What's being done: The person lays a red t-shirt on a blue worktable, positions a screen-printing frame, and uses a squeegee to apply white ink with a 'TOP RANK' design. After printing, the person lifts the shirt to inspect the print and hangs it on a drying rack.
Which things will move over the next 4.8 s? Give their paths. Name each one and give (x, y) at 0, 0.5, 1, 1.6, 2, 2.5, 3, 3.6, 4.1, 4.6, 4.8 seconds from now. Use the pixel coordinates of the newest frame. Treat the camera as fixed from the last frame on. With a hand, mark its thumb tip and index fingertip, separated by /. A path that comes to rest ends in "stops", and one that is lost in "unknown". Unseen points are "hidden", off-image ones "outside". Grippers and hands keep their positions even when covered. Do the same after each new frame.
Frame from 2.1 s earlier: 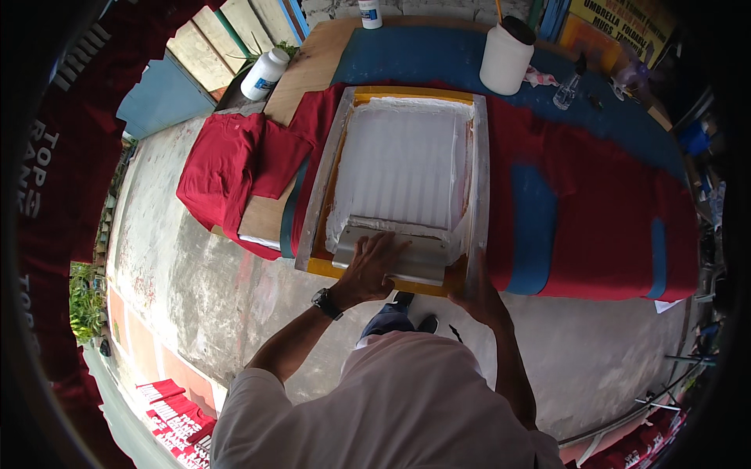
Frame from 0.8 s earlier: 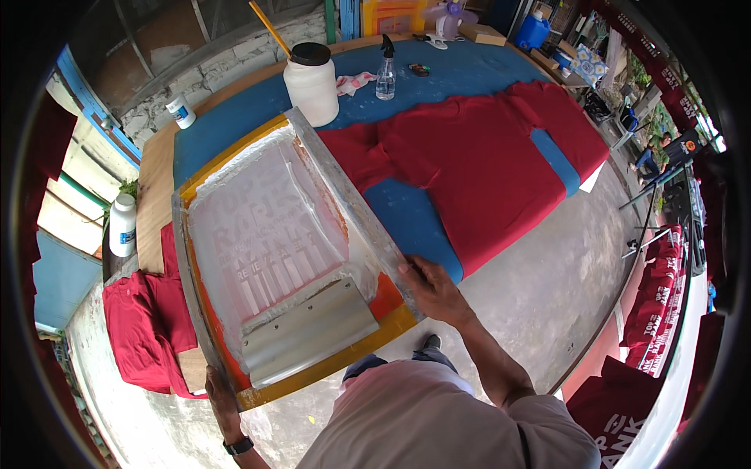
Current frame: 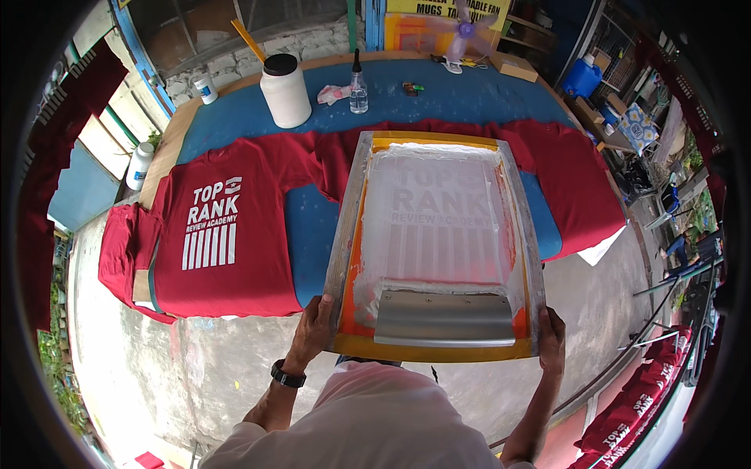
screen-printing frame: (432, 240) (435, 213) (432, 213) (431, 214) (429, 214) (435, 211) (434, 214) (431, 211) (428, 214) stops
metal squeegee: (444, 317) (444, 317) (444, 317) (444, 317) (444, 317) (438, 268) (445, 297) (424, 222) (405, 153) (410, 203) (432, 267)
left hand: (324, 299)/(328, 303) (352, 283)/(352, 295) (357, 282)/(352, 296) (359, 284)/(350, 291) (433, 295)/(419, 266) (442, 271)/(459, 247) (460, 296)/(475, 270) (431, 219)/(446, 200) (404, 153)/(419, 140) (415, 203)/(427, 186) (443, 263)/(455, 240)
right hand: (545, 307)/(531, 308) (533, 261)/(522, 262) (517, 263)/(510, 263) (513, 262)/(510, 257) (510, 275)/(515, 253) (501, 291)/(515, 248) stops

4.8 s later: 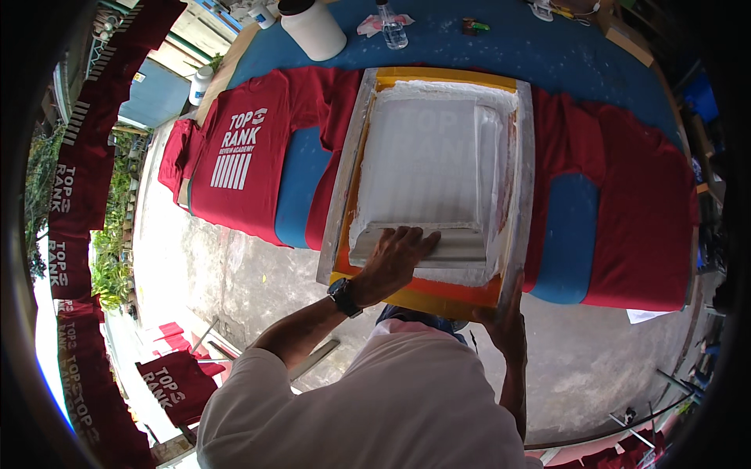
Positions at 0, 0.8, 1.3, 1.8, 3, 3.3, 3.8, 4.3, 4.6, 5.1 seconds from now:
metal squeegee: (420, 245) (443, 106) (423, 245) (422, 263) (430, 123) (429, 216) (423, 255) (421, 243) (427, 164) (434, 129)
left hand: (410, 252)/(437, 231) (437, 109)/(461, 96) (412, 251)/(442, 234) (417, 287)/(438, 264) (419, 129)/(442, 114) (419, 226)/(445, 209) (414, 278)/(439, 260) (411, 265)/(439, 249) (419, 179)/(447, 164) (426, 138)/(453, 123)

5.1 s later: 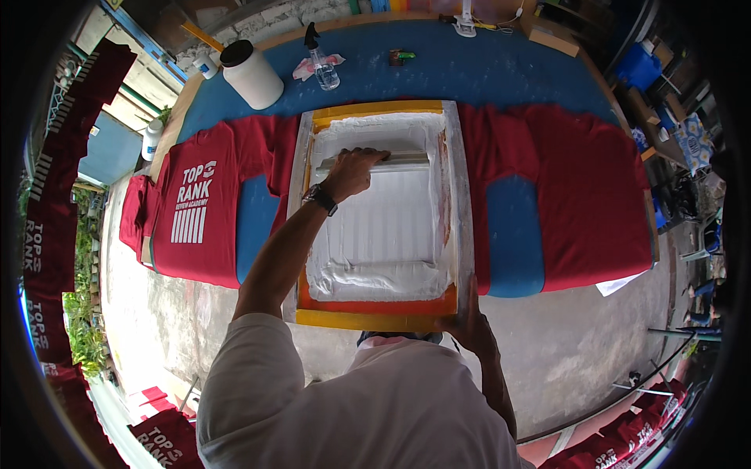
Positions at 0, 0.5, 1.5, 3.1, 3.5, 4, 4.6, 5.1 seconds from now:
screen-printing frame: (379, 213) (376, 216) (382, 207) (612, 236) (604, 218) (595, 212) stops
metal squeegee: (373, 161) (373, 277) (562, 280) stops
left hand: (364, 172)/(387, 153) (363, 306)/(387, 278) (291, 276)/(284, 275) (555, 290)/(531, 293) (560, 266)/(540, 278) (552, 266)/(530, 276) (537, 274)/(528, 266) (601, 296)/(613, 268)
right hand: (438, 323)/(477, 278) (439, 320)/(477, 274) (450, 290)/(464, 272) (649, 292)/(638, 286) (644, 268)/(634, 267) (635, 265)/(628, 259) (633, 265)/(626, 259) (627, 291)/(639, 258)

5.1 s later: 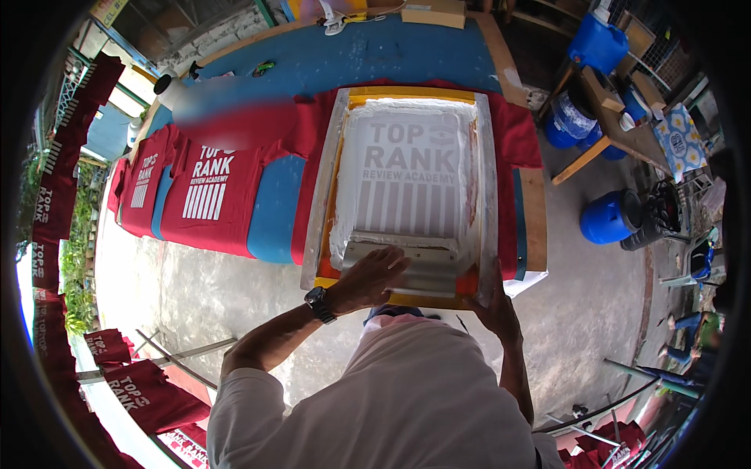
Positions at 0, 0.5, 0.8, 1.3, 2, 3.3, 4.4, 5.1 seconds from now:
metal squeegee: (400, 266) (402, 238) (406, 280) (411, 239) (406, 128) (391, 243) (395, 233) (401, 157)
left hand: (390, 292)/(408, 259) (395, 252)/(425, 232) (408, 290)/(431, 270) (410, 241)/(432, 221) (397, 126)/(420, 113) (383, 251)/(408, 228) (385, 249)/(413, 230) (390, 169)/(414, 147)

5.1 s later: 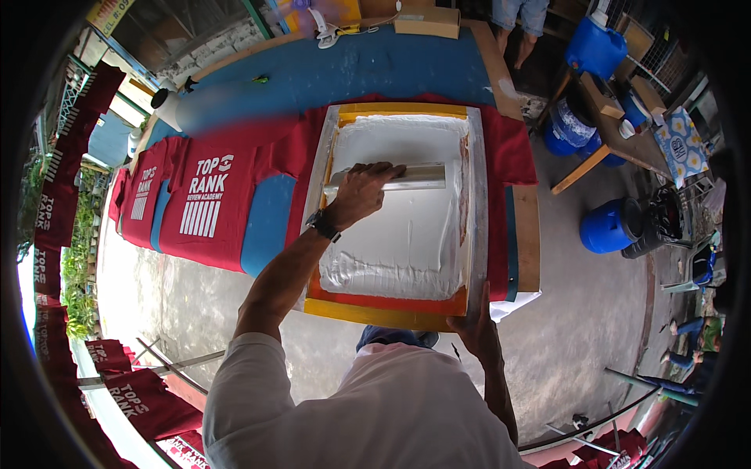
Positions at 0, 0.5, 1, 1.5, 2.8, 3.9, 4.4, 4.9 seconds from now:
metal squeegee: (387, 178) (386, 137) (376, 254) (393, 184) (392, 288) stops
left hand: (378, 189)/(402, 167) (379, 145)/(398, 129) (369, 267)/(391, 245) (387, 196)/(409, 175) (385, 310)/(407, 286) (257, 306)/(253, 291) (255, 321)/(255, 308) (252, 269)/(267, 265)
right hand: (449, 319)/(490, 282) (449, 322)/(487, 287) (449, 318)/(488, 281) (449, 320)/(489, 282) (450, 315)/(485, 276) (273, 463)/(258, 440) (141, 450)/(132, 439) (136, 297)/(141, 288)

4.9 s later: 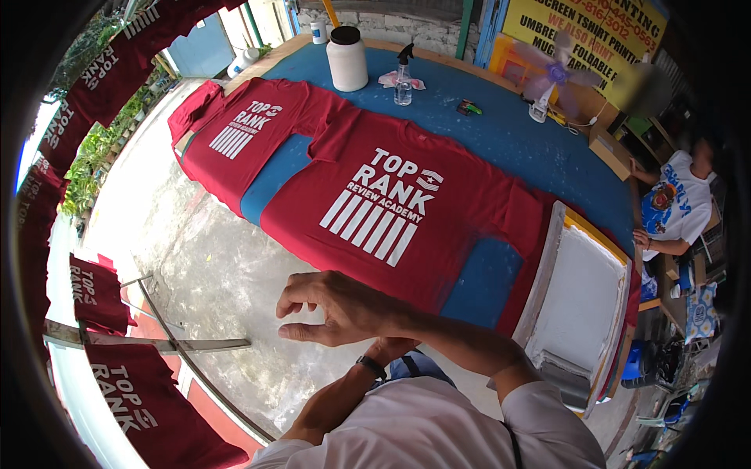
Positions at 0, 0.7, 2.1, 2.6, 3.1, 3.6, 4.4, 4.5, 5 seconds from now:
red t-shirt: (387, 205) (385, 219) (253, 154) (155, 257) (148, 355) (194, 445) outside outside outside
left hand: (399, 312)/(417, 314) (425, 332)/(427, 332) (154, 353)/(156, 314) (140, 419)/(128, 400) outside/(176, 463) outside outside outside unknown
right hand: (284, 338)/(290, 319) (281, 229)/(274, 210) outside (96, 66)/(102, 70) (100, 200)/(102, 202) (111, 300)/(114, 302) (187, 437)/(185, 442) (197, 439)/(192, 446) (186, 458)/(186, 459)

